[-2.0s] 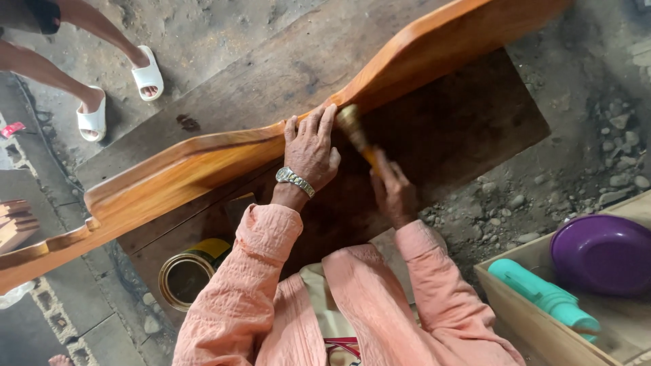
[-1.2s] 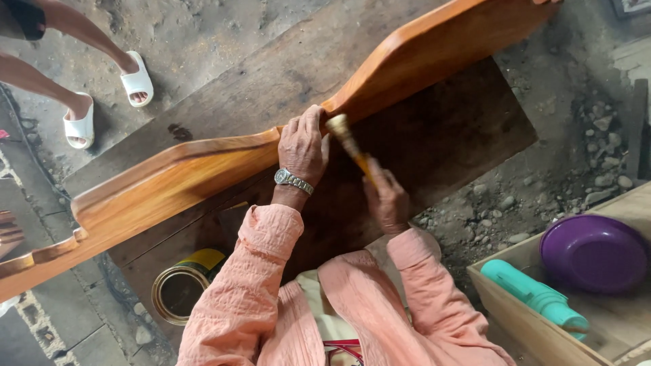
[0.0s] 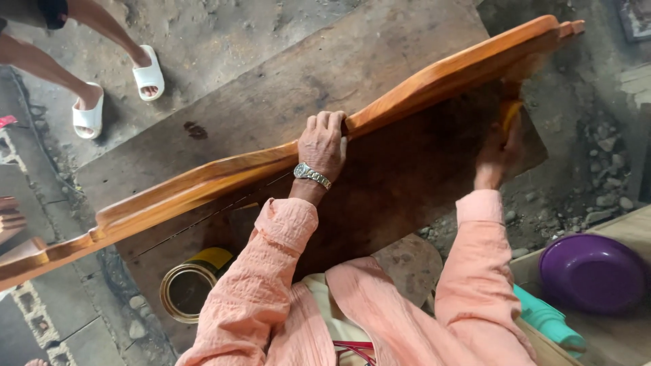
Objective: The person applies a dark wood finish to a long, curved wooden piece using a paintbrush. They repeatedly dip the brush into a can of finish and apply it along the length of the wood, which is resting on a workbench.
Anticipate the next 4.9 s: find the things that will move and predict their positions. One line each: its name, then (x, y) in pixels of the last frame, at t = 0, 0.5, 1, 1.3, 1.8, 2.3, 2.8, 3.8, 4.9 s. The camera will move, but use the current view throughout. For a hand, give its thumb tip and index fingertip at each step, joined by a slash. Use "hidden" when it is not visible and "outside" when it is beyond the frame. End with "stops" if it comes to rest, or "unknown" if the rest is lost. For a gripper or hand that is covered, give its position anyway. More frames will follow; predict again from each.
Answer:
yellow-handled paintbrush: (511, 107) (382, 168) (378, 157) (373, 174) (409, 134) (500, 120) (354, 182) (380, 152) (441, 149)
long curved wooden board: (198, 187) (195, 185) (192, 187) (193, 187) (195, 183) (196, 185) (197, 183) (192, 186) (180, 190)
left hand: (345, 142)/(342, 117) (343, 139)/(341, 113) (340, 139)/(341, 114) (335, 140)/(342, 113) (332, 148)/(341, 111) (329, 152)/(341, 111) (331, 152)/(340, 111) (330, 159)/(338, 111) (337, 150)/(341, 116)
right hand: (498, 126)/(518, 111) (385, 186)/(384, 185) (369, 168)/(375, 157) (382, 201)/(378, 181) (394, 165)/(415, 148) (479, 145)/(502, 128) (353, 198)/(354, 178) (375, 180)/(388, 164) (428, 167)/(440, 155)

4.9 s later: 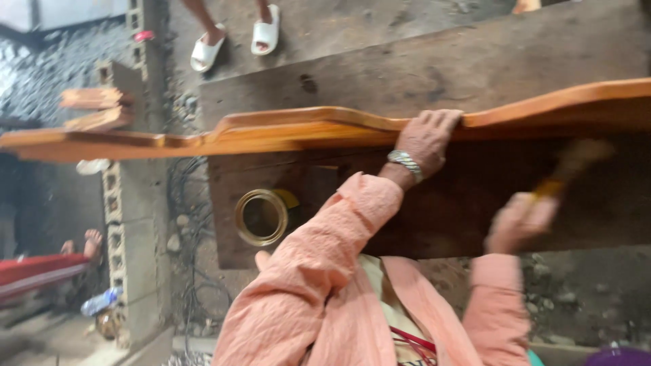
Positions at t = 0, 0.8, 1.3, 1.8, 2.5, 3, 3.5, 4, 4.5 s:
yellow-handled paintbrush: (554, 183) (471, 188) (455, 185) (451, 170) (333, 202) (308, 194) (408, 209) (546, 187) (547, 208)
long curved wooden board: (285, 130) (288, 130) (291, 129) (271, 130) (269, 136) (264, 143) (272, 135) (282, 132) (279, 129)
open yellow can of wood finish: (265, 216) (265, 216) (265, 216) (265, 216) (265, 216) (269, 214) (352, 213) (479, 186) (475, 188)
left hand: (439, 147)/(460, 114) (454, 132)/(461, 114) (453, 139)/(456, 97) (204, 125)/(232, 111) (224, 138)/(217, 105) (218, 150)/(223, 116) (222, 144)/(220, 119) (216, 143)/(210, 116) (205, 136)/(206, 119)
right hand: (530, 196)/(550, 189) (456, 209)/(475, 195) (445, 202)/(459, 186) (436, 184)/(449, 172) (313, 215)/(316, 209) (291, 209)/(310, 205) (389, 222)/(397, 230) (519, 198)/(524, 217) (544, 230)/(567, 219)

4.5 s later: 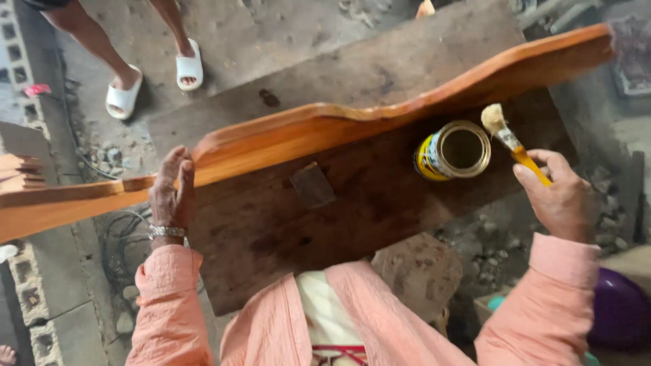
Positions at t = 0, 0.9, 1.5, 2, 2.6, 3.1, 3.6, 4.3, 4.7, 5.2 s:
yellow-handled paintbrush: (517, 150) (428, 132) (420, 108) (418, 111) (436, 99) (371, 125) (367, 142) (361, 145) (377, 167) (234, 201)
left hand: (189, 162)/(183, 146) (223, 177)/(201, 142) (222, 176)/(194, 141) (219, 175)/(194, 142) (216, 174)/(196, 144) (216, 172)/(193, 141) (217, 175)/(192, 139) (218, 178)/(192, 140) (211, 176)/(190, 138) (205, 189)/(199, 141)
right hand: (520, 168)/(533, 155) (425, 149)/(435, 137) (419, 129)/(429, 124) (422, 128)/(426, 120) (436, 121)/(447, 117) (374, 144)/(379, 126) (373, 166)/(376, 141) (362, 171)/(372, 145) (367, 185)/(372, 182) (229, 232)/(241, 228)

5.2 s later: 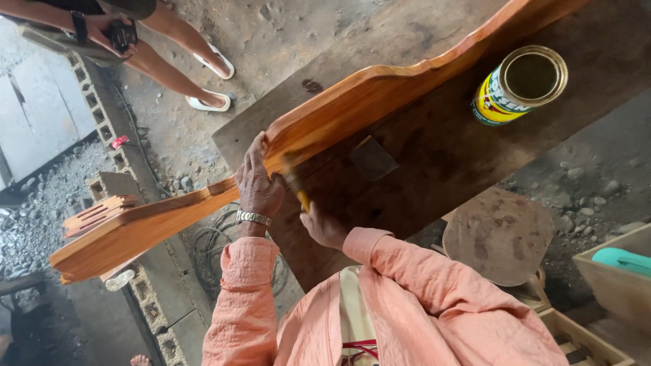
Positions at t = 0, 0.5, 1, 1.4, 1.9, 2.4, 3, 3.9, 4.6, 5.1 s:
yellow-handled paintbrush: (299, 189) (420, 120) (297, 192) (406, 123) (325, 179) (430, 120) (361, 161) (373, 151) (572, 59) (618, 55)
open yellow can of wood finish: (519, 85) (519, 85) (519, 85) (519, 85) (519, 85) (519, 85) (519, 85) (519, 85) (516, 87) (559, 84)
left hand: (275, 176)/(262, 133) (271, 178)/(262, 133) (266, 178)/(263, 131) (261, 181)/(261, 131) (261, 182)/(262, 132) (264, 186)/(260, 135) (265, 186)/(260, 134) (261, 188)/(261, 134) (280, 183)/(260, 140) (278, 181)/(261, 141)
right hand: (300, 218)/(310, 213) (424, 144)/(427, 135) (311, 210)/(316, 206) (398, 144)/(404, 142) (331, 197)/(338, 192) (422, 143)/(425, 142) (362, 182)/(367, 178) (381, 164)/(392, 153) (550, 78)/(554, 100) (598, 84)/(609, 100)

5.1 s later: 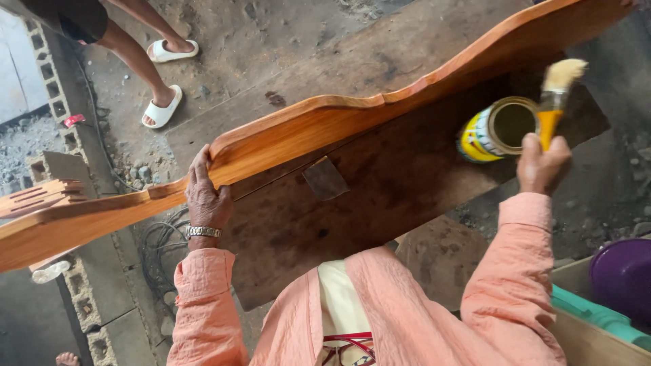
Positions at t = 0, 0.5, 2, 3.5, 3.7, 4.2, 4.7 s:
yellow-handled paintbrush: (550, 112) (623, 115) (483, 116) (463, 92) (522, 59) (520, 55) (464, 94)
open yellow can of wood finish: (499, 130) (552, 119) (544, 123) stops
left hand: (221, 190)/(207, 147) (224, 181)/(206, 145) (213, 152)/(209, 150) stops
right hand: (532, 135)/(540, 151) (599, 122)/(596, 136) (477, 128)/(475, 141) (467, 113)/(472, 122) (531, 76)/(528, 101) (529, 73)/(533, 99) (471, 109)/(480, 120)

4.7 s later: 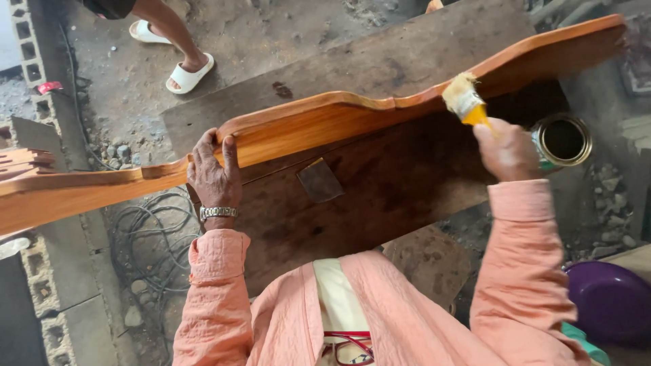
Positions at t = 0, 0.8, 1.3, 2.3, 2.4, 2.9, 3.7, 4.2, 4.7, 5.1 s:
yellow-handled paintbrush: (473, 111) (485, 84) (466, 78) (449, 81) (441, 88) (432, 98) (473, 63) (469, 63) (439, 89) (441, 79)
right hand: (479, 126)/(485, 138) (496, 66)/(508, 70) (465, 56)/(485, 64) (436, 73)/(447, 75) (442, 56)/(453, 63) (428, 71)/(447, 77) (493, 33)/(499, 42) (498, 31)/(494, 48) (462, 71)/(464, 81) (473, 58)/(466, 70)

